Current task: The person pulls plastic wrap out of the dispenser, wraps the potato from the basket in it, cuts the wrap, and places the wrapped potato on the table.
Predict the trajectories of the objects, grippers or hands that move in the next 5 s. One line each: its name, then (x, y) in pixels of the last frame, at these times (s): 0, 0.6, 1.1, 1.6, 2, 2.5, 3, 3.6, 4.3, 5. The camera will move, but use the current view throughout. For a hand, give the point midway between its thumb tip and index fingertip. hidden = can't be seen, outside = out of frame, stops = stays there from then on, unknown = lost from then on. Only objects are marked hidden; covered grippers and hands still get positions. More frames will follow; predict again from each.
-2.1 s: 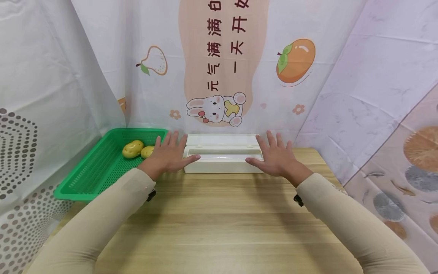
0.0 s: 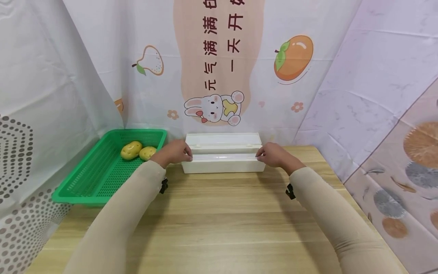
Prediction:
clear plastic wrap sheet: (223, 158) (223, 156) (222, 154) (222, 154) (222, 153) (222, 153) (222, 152) (222, 151) (222, 149) (222, 146)
left hand: (189, 161) (189, 155) (188, 150) (188, 150) (188, 150) (188, 150) (188, 149) (187, 148) (185, 145) (183, 139)
right hand: (256, 159) (252, 158) (249, 154) (253, 154) (249, 154) (249, 153) (250, 152) (253, 150) (256, 145) (258, 140)

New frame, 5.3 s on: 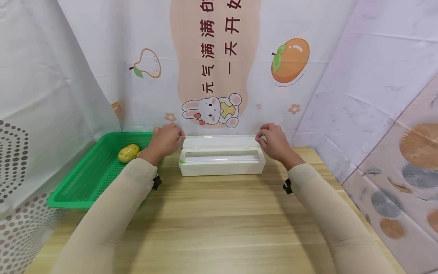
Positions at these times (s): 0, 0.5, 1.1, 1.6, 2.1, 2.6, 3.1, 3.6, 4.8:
clear plastic wrap sheet: (220, 147) (220, 146) (221, 145) (221, 143) (222, 142) (221, 140) (222, 138) (222, 136) (223, 132)
left hand: (180, 138) (180, 135) (180, 131) (180, 130) (181, 128) (178, 125) (177, 120) (177, 116) (175, 106)
right hand: (256, 140) (256, 137) (255, 133) (256, 132) (259, 130) (260, 125) (263, 122) (265, 119) (269, 111)

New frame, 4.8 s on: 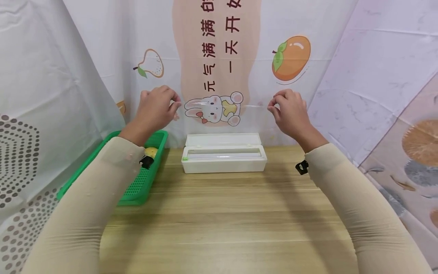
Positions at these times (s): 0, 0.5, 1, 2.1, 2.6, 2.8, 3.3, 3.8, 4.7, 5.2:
clear plastic wrap sheet: (224, 129) (224, 127) (224, 127) (224, 126) (224, 129) (224, 130) (225, 136) (225, 154) (225, 197) (225, 201)
left hand: (176, 104) (174, 100) (172, 97) (166, 96) (163, 103) (161, 104) (157, 118) (155, 156) (161, 240) (170, 248)
right hand: (270, 108) (270, 103) (273, 103) (281, 101) (285, 106) (287, 108) (293, 119) (296, 154) (286, 222) (277, 237)

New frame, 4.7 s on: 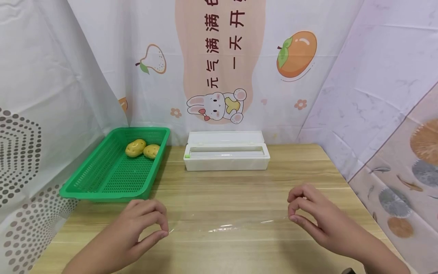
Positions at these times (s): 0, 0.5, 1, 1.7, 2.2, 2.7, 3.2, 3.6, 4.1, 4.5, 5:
clear plastic wrap sheet: (228, 195) (227, 199) (228, 202) stops
left hand: (163, 238) (172, 246) (176, 248) (180, 251) (180, 248) (178, 244) (178, 241) (175, 202) (152, 157) (146, 148) (147, 143)
right hand: (291, 221) (280, 236) (276, 242) (274, 238) (265, 203) (262, 202) stops

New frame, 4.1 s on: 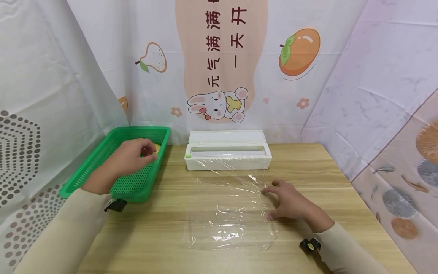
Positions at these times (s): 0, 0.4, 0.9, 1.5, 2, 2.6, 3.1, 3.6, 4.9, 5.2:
yellow potato: (155, 149) (155, 149) (155, 149) (153, 149) (153, 150) (152, 153) (151, 148) (152, 134) (178, 139) (188, 149)
left hand: (153, 157) (146, 148) (148, 143) (150, 146) (148, 153) (146, 154) (145, 148) (145, 133) (171, 138) (182, 150)

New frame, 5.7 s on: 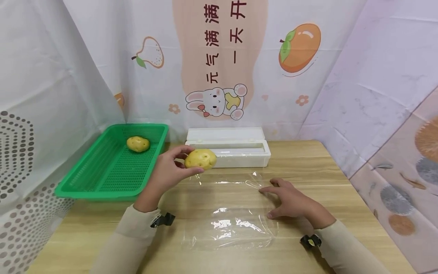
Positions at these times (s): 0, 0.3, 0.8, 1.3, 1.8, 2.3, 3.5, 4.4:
yellow potato: (201, 159) (204, 162) (209, 166) (221, 179) (227, 187) (228, 191) (229, 196) (231, 202)
left hand: (196, 161) (201, 164) (206, 168) (220, 181) (226, 189) (227, 195) (228, 200) (229, 204)

